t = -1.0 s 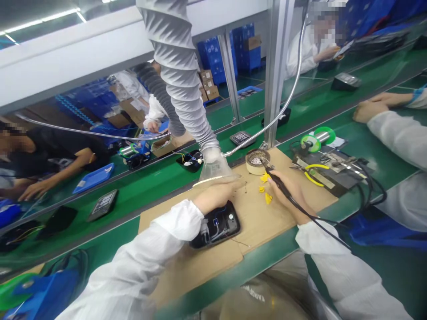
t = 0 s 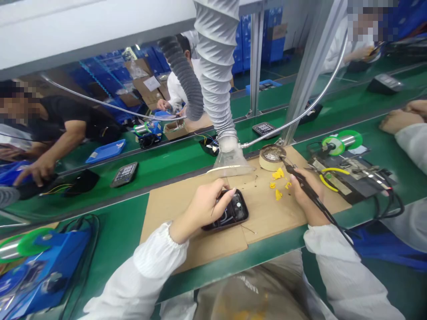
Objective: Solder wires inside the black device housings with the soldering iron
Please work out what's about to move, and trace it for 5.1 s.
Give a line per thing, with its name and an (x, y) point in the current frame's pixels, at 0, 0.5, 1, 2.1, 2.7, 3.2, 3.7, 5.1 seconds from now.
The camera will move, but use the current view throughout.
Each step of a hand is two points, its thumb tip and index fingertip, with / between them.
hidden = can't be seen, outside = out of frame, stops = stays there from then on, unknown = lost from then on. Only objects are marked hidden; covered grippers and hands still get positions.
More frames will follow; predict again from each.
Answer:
black soldering iron: (304, 184) (272, 208) (248, 214) (255, 221) (257, 219) (258, 217) (257, 217) (265, 199)
black device housing with wires: (225, 210) (220, 212) (215, 210) (218, 211) (219, 209) (220, 210) stops
left hand: (231, 190)/(228, 192) (228, 181)/(231, 186) (205, 191)/(209, 198) (208, 188)/(209, 192) (208, 192)/(208, 198) (209, 194)/(206, 202) (213, 198)/(212, 203) (212, 198)/(209, 205)
right hand: (291, 176)/(294, 170) (256, 207)/(260, 200) (236, 216)/(234, 209) (243, 220)/(241, 214) (247, 220)/(243, 213) (248, 218)/(245, 211) (248, 218)/(245, 211) (258, 208)/(249, 193)

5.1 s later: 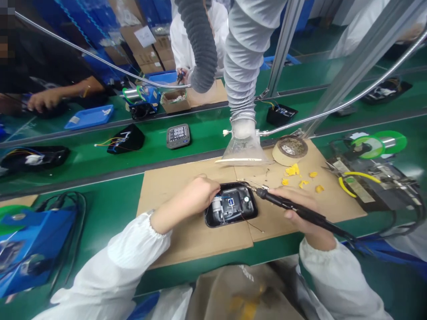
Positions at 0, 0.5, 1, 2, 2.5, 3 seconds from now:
black soldering iron: (290, 205) (285, 192) (284, 192) (281, 195) stops
left hand: (219, 190)/(215, 197) (214, 192)/(219, 193) (227, 189)/(229, 189) (233, 186)/(233, 189) stops
right hand: (281, 215)/(269, 194) (273, 196)/(273, 187) (274, 196)/(272, 187) (271, 200)/(266, 192) stops

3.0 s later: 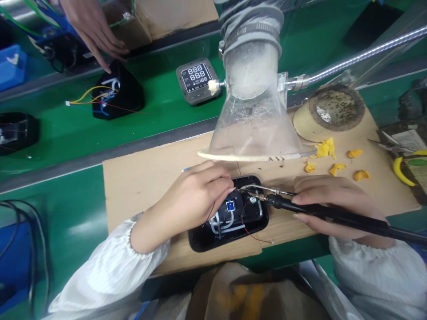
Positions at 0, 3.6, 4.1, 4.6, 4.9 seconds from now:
black soldering iron: (324, 212) hidden hidden (349, 213) (329, 228)
black device housing with wires: (229, 213) hidden hidden (222, 221) (223, 217)

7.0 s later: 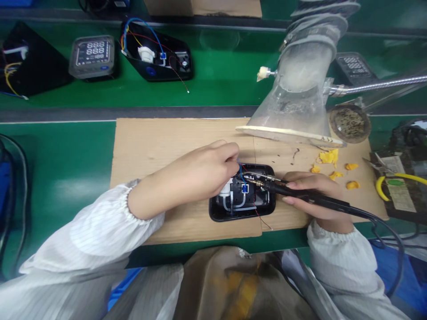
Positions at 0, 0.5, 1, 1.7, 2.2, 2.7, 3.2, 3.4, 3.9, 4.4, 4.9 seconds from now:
black soldering iron: (304, 196) (304, 195) (303, 195) (303, 195) (313, 196) (317, 199) (326, 201) (327, 201) (328, 201) (377, 204) (402, 179)
black device housing with wires: (242, 192) (241, 192) (240, 192) (240, 192) (243, 193) (245, 194) (245, 195) (245, 195) (245, 195) (251, 199) (281, 220)
left hand: (233, 168)/(227, 175) (232, 167)/(226, 176) (231, 168)/(225, 175) (231, 167)/(225, 176) (231, 170)/(226, 176) (232, 170)/(226, 178) (232, 170)/(225, 179) (232, 171)/(225, 179) (232, 172)/(226, 179) (234, 173)/(238, 177) (237, 172)/(240, 172)
right hand: (283, 197)/(286, 187) (284, 198)/(288, 188) (283, 198)/(286, 188) (283, 198)/(286, 188) (295, 200)/(300, 191) (298, 201)/(303, 191) (307, 202)/(315, 192) (307, 201)/(317, 193) (307, 202)/(316, 192) (379, 207)/(391, 202) (377, 165)/(387, 156)

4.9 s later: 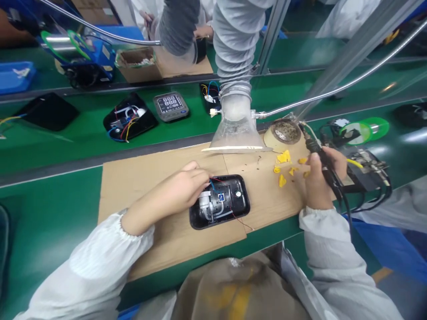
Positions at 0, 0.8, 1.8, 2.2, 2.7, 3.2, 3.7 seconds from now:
black soldering iron: (323, 160) (321, 165) (314, 166) (312, 167) (312, 168) (317, 165) (315, 165)
black device housing with wires: (220, 201) (207, 214) (60, 99) (82, 93) stops
black device housing with wires: (130, 119) (130, 119) (130, 119) (170, 108) (151, 151) (211, 199) (216, 204)
left hand: (208, 183)/(213, 183) (193, 235)/(190, 234) (119, 121)/(115, 116) (172, 97)/(167, 92) (128, 145)/(120, 149) (180, 226)/(169, 226) (234, 179)/(234, 179)

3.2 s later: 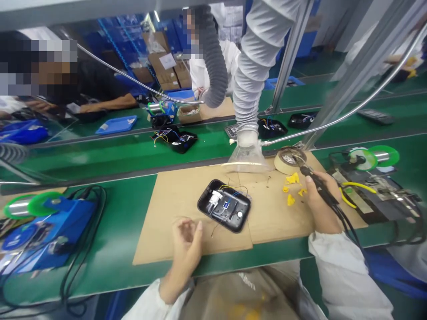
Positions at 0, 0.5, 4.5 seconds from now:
black device housing with wires: (224, 205) (228, 210) (236, 212)
left hand: (198, 221)/(191, 220) (243, 190)/(244, 192) (228, 191)/(226, 196)

